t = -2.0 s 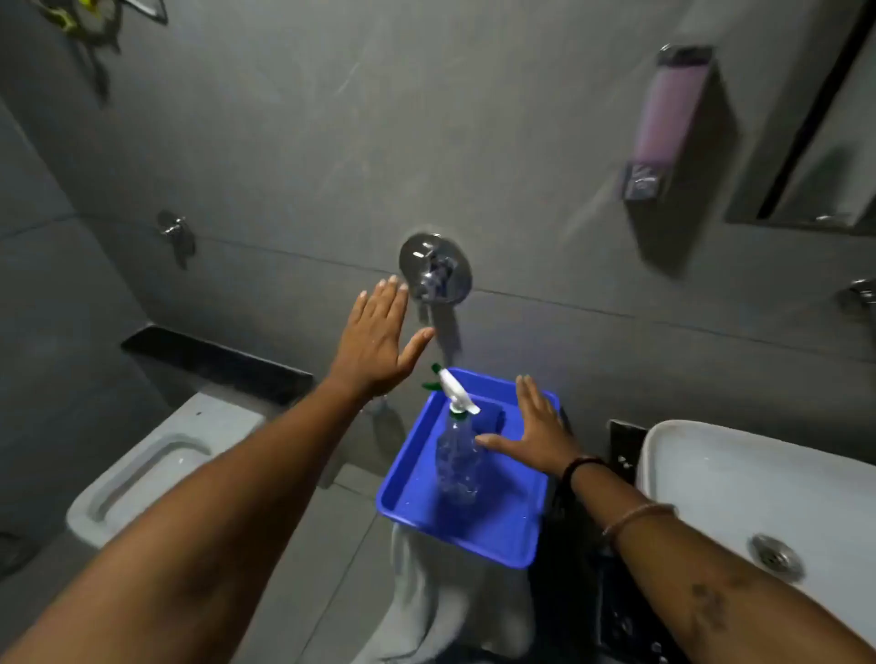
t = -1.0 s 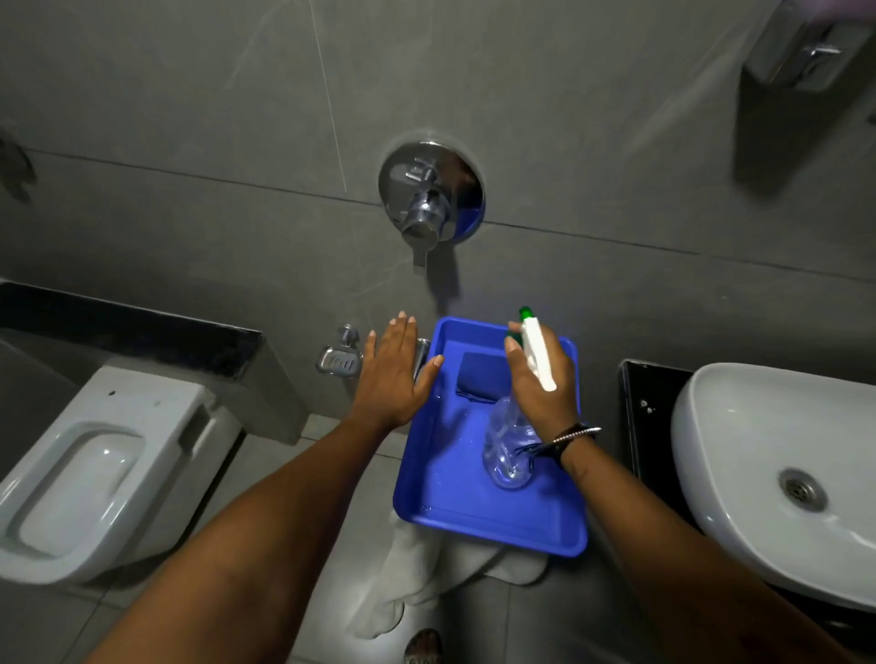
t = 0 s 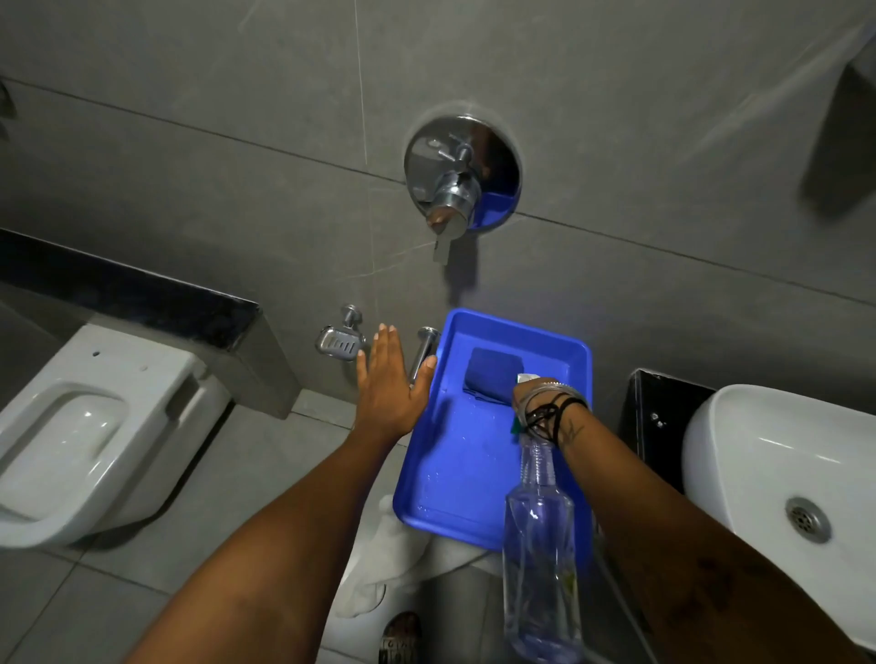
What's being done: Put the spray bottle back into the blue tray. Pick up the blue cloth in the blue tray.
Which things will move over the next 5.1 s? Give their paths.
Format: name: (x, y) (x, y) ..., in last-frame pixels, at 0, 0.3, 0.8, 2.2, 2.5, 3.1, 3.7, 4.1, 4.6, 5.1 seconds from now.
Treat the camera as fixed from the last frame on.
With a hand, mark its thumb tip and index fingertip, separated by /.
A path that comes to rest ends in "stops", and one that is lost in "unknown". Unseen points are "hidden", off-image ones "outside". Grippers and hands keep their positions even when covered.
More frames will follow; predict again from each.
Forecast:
clear spray bottle with white and green trigger: (541, 534) (547, 528) (555, 465) (505, 444) stops
folded blue cloth: (493, 375) (493, 375) (493, 375) (493, 375) (496, 377) (501, 365) (638, 282) (697, 452) (667, 563) (632, 584)
left hand: (427, 358)/(392, 329) (426, 350)/(393, 322) (434, 355)/(403, 330) (463, 351)/(462, 360) (482, 359)/(473, 365) (502, 347)/(498, 352) (681, 267)/(695, 278) (740, 458)/(750, 464) (704, 567)/(711, 558) (685, 593)/(646, 557)
right hand: (518, 401)/(519, 406) (518, 398)/(518, 399) (526, 372)/(507, 334) (539, 417)/(542, 401) (508, 371)/(523, 383) (519, 359)/(526, 366) (690, 292)/(662, 282) (777, 462)/(770, 463) (733, 585)/(707, 569) (791, 629)/(778, 643)

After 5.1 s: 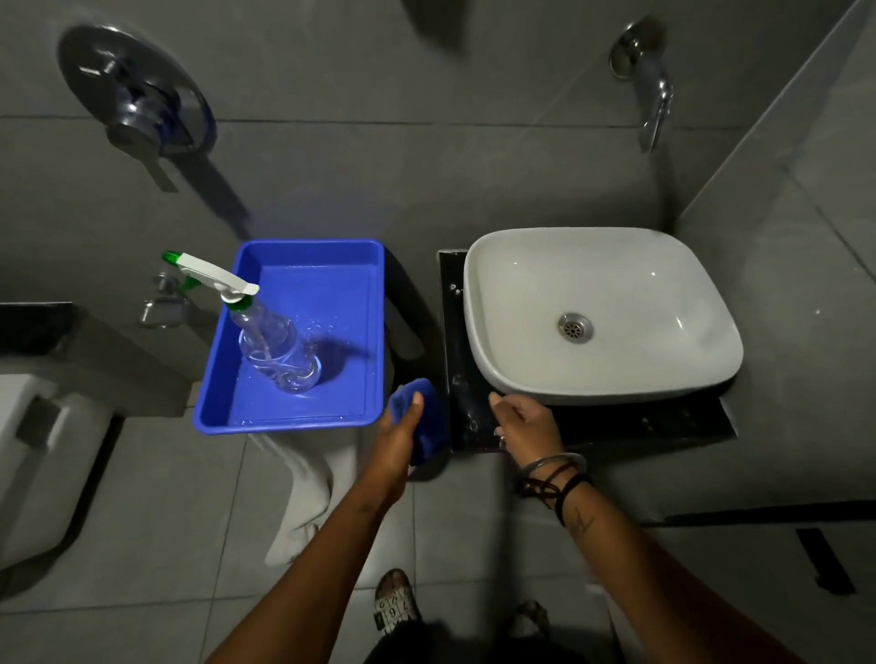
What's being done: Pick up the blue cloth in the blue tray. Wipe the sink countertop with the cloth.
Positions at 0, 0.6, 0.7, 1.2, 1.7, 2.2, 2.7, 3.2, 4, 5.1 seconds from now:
folded blue cloth: (423, 418) (474, 412) (472, 408) (463, 400) (434, 320) (457, 271) (452, 302) (464, 361) (451, 257) (456, 355)
left hand: (426, 398)/(414, 388) (483, 415)/(463, 389) (480, 407)/(457, 388) (484, 398)/(458, 376) (468, 334)/(456, 306) (457, 272)/(447, 254) (460, 305)/(455, 286) (471, 359)/(461, 338) (458, 259)/(442, 252) (463, 359)/(450, 342)
right hand: (497, 394)/(494, 409) (598, 355)/(589, 361) (586, 351)/(575, 351) (573, 365)/(579, 338) (572, 368)/(579, 343) unknown

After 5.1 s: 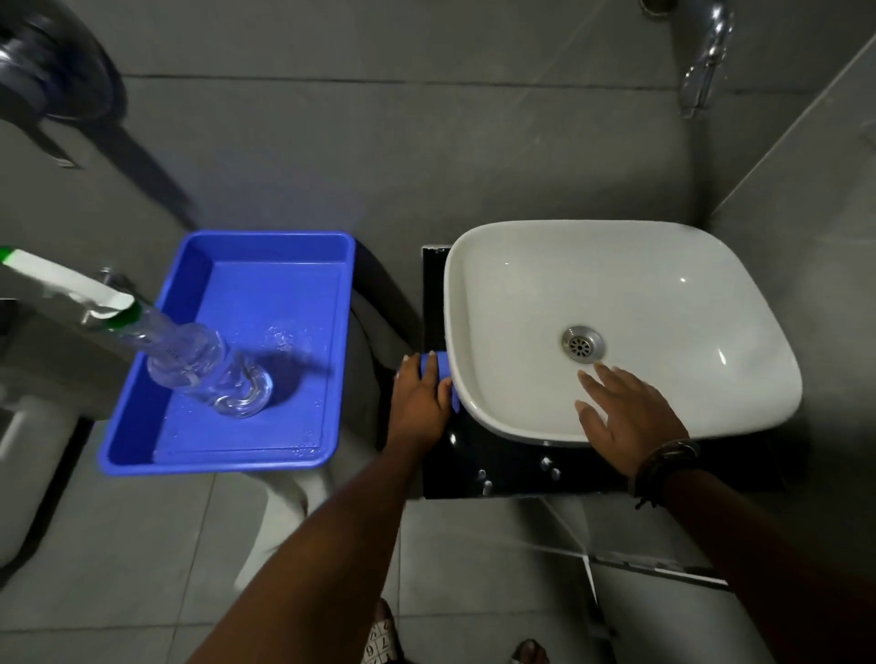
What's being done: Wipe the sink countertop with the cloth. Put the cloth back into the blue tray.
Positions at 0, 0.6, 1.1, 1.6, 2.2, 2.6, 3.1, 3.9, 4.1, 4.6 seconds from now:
folded blue cloth: (435, 375) (433, 462) (404, 493) (456, 484) (707, 461) (699, 482) (426, 475) (362, 443) (339, 394) (296, 295)
left hand: (443, 381)/(429, 358) (457, 466)/(436, 434) (443, 349)/(415, 318) (552, 370)/(488, 319) (526, 370)/(462, 321) (531, 370)/(469, 319) (455, 348)/(395, 303) (350, 449)/(369, 450) (315, 393)/(321, 396) (282, 325)/(282, 309)
right hand: (582, 407)/(584, 377) (586, 403)/(589, 375) (389, 495)/(407, 443) (442, 481)/(460, 443) (698, 465)/(708, 451) (650, 456)/(689, 453) (355, 496)/(420, 433) (365, 408)/(342, 404) (349, 385)/(351, 374) (311, 309)/(326, 303)

